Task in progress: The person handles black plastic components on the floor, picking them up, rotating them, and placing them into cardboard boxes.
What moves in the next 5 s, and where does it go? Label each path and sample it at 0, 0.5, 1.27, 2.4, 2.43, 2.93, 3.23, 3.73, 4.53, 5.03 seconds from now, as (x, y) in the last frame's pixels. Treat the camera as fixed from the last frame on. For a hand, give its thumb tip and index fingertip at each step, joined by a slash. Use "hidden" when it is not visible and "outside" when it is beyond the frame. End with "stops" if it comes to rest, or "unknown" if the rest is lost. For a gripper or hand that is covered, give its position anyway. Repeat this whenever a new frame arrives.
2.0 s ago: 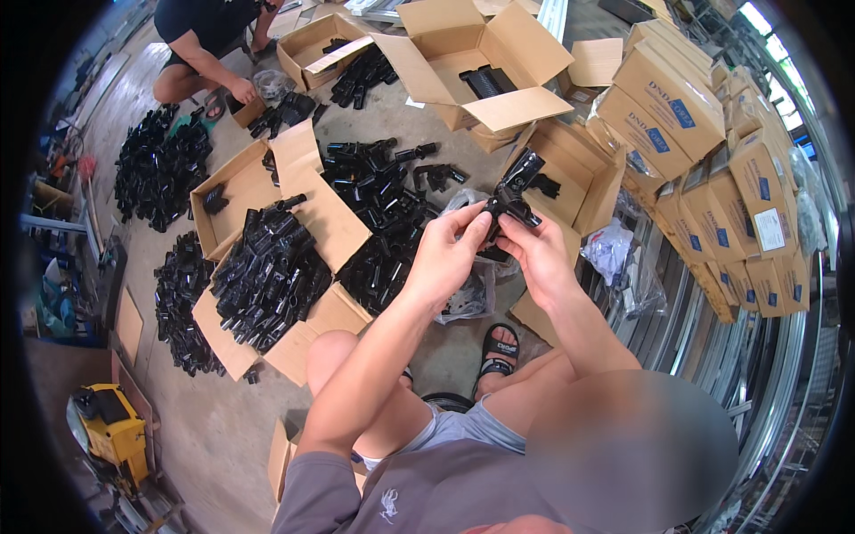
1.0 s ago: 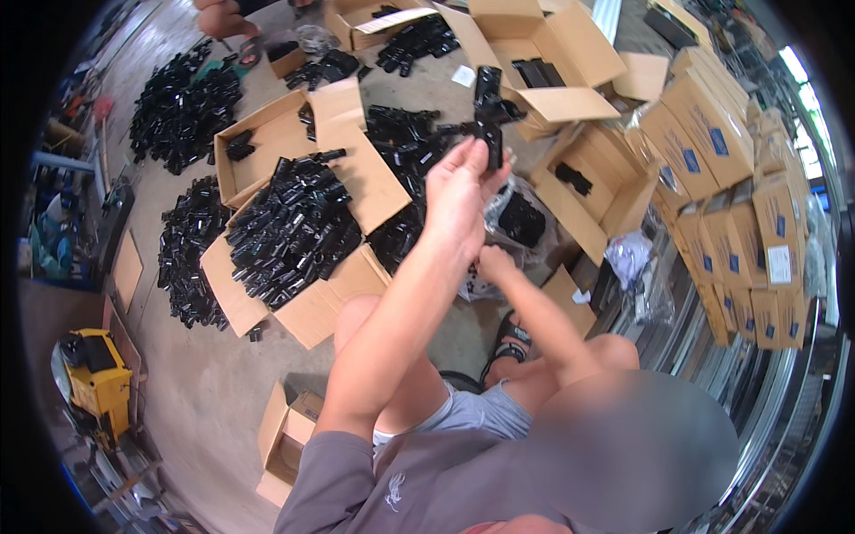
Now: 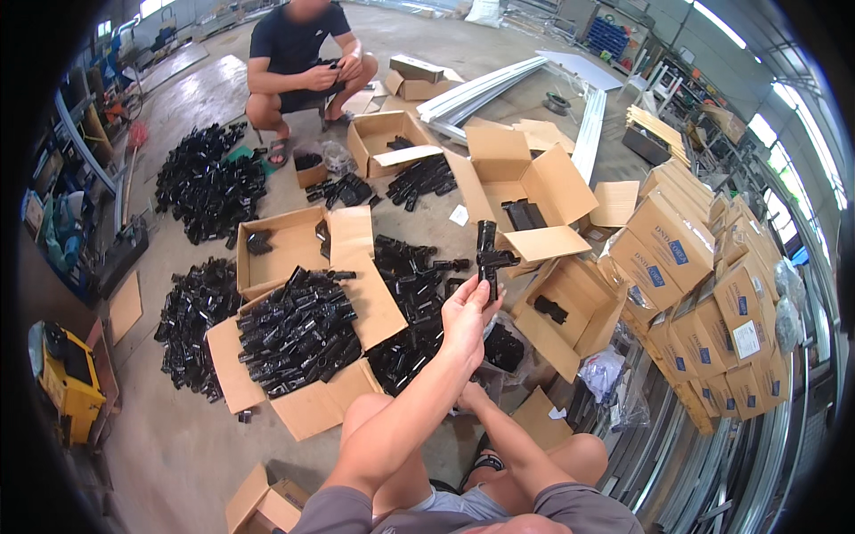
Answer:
black T-shaped joint assembly: (489, 259) (506, 267) (498, 263) (528, 293) (528, 294) (523, 292) (528, 292) stops
left hand: (488, 283)/(488, 276) (499, 291)/(503, 284) (497, 291)/(496, 283) (532, 323)/(523, 309) stops
right hand: (455, 394)/(458, 393) (448, 394)/(452, 392) (510, 322)/(516, 317) (547, 316)/(542, 306) (546, 316)/(542, 306) (536, 319)/(538, 311) stops

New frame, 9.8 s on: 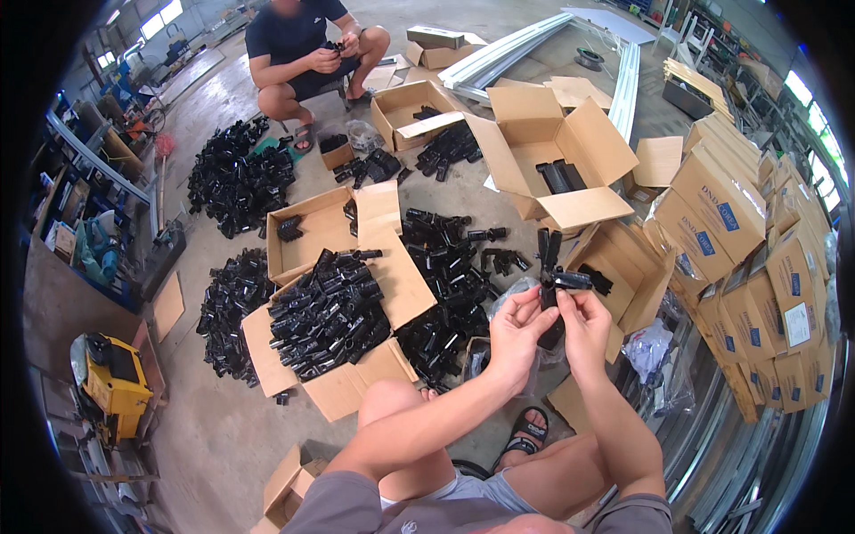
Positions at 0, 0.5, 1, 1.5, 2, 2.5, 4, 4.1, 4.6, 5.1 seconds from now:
black T-shaped joint assembly: (552, 276) (548, 275) (553, 276) (550, 274) (547, 268) (548, 293) hidden hidden hidden hidden
left hand: (553, 311)/(541, 289) (552, 310)/(540, 286) (554, 312)/(542, 288) (552, 311)/(540, 287) (552, 307)/(537, 286) (560, 326)/(536, 306) (454, 247)/(475, 248) (450, 247)/(474, 249) (511, 260)/(524, 267) unknown
right hand: (559, 298)/(560, 295) (561, 297)/(561, 293) (561, 297)/(562, 291) (561, 294)/(562, 291) (582, 287)/(576, 288) (579, 283)/(568, 293) (523, 329)/(531, 329) (532, 332)/(539, 334) (602, 297)/(604, 293) (601, 297)/(603, 289)

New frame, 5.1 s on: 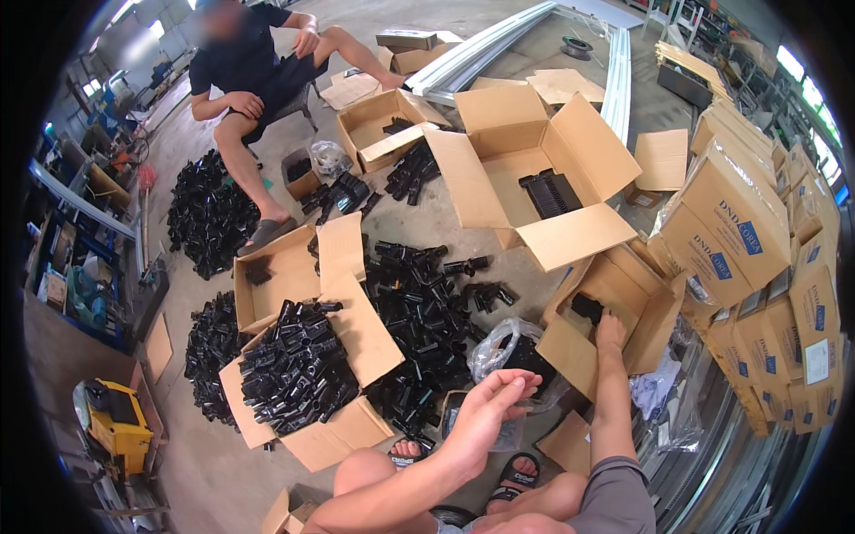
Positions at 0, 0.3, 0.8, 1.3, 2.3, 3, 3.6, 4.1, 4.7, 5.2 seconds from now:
black straight joint assembly: (589, 310) (592, 312) (599, 333) (526, 403) (556, 416) (555, 434) (546, 437) (552, 446) (552, 450) (453, 359)
right hand: (603, 323)/(605, 313) (604, 328)/(606, 323) (611, 342)/(600, 339) (553, 391)/(551, 397) (551, 408)/(559, 360) (556, 389)/(546, 374) (555, 396)/(552, 378) (564, 403)/(561, 382) (575, 402)/(572, 379) (541, 390)/(543, 384)

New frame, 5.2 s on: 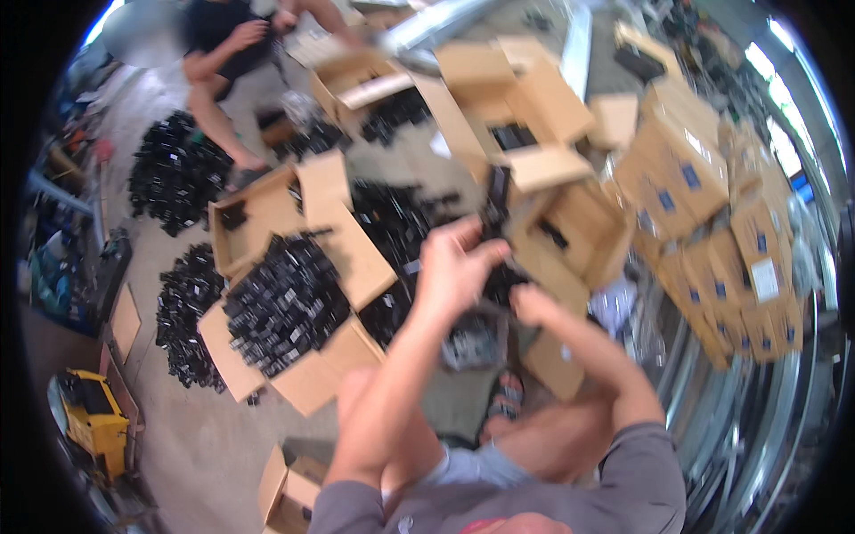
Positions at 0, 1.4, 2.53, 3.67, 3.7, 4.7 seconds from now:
black straight joint assembly: (496, 204) (543, 227) (519, 284) (520, 280) (521, 280) (540, 278)
left hand: (505, 249)/(500, 232) (527, 259)/(518, 227) (494, 284)/(498, 277) (493, 298)/(497, 281) (494, 298)/(497, 280) (520, 311)/(539, 255)
right hand: (516, 305)/(516, 302) (486, 291)/(478, 283) (544, 272)/(547, 267) (532, 277)/(536, 269) (531, 276)/(535, 269) (568, 262)/(563, 243)

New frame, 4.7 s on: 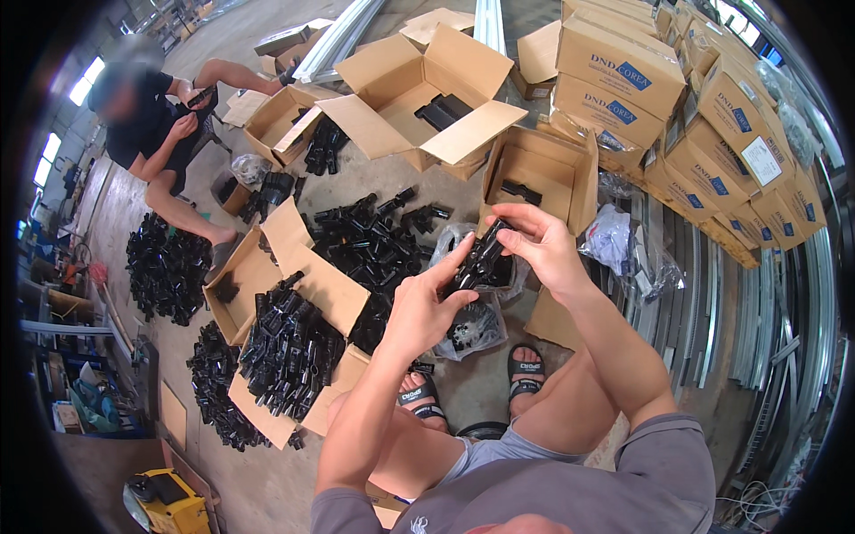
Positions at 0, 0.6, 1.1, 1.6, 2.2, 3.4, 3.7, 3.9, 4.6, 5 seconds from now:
black straight joint assembly: (480, 258) (486, 259) (488, 265) (500, 269) (506, 270) (399, 207) (411, 203) (418, 204) (422, 207) (425, 208)
left hand: (473, 297)/(469, 235) (483, 306)/(473, 243) (489, 305)/(479, 245) (502, 309)/(488, 248) (510, 301)/(493, 250) (401, 229)/(384, 195) (411, 225)/(394, 193) (420, 228)/(401, 194) (426, 230)/(405, 197) (430, 233)/(405, 199)
right hand: (502, 230)/(495, 210) (499, 230)/(494, 215) (503, 231)/(503, 217) (508, 231)/(513, 217) (514, 229)/(513, 220) (457, 320)/(467, 315) (458, 325)/(470, 320) (457, 326)/(468, 319) (450, 311)/(456, 303) (452, 253)/(449, 238)

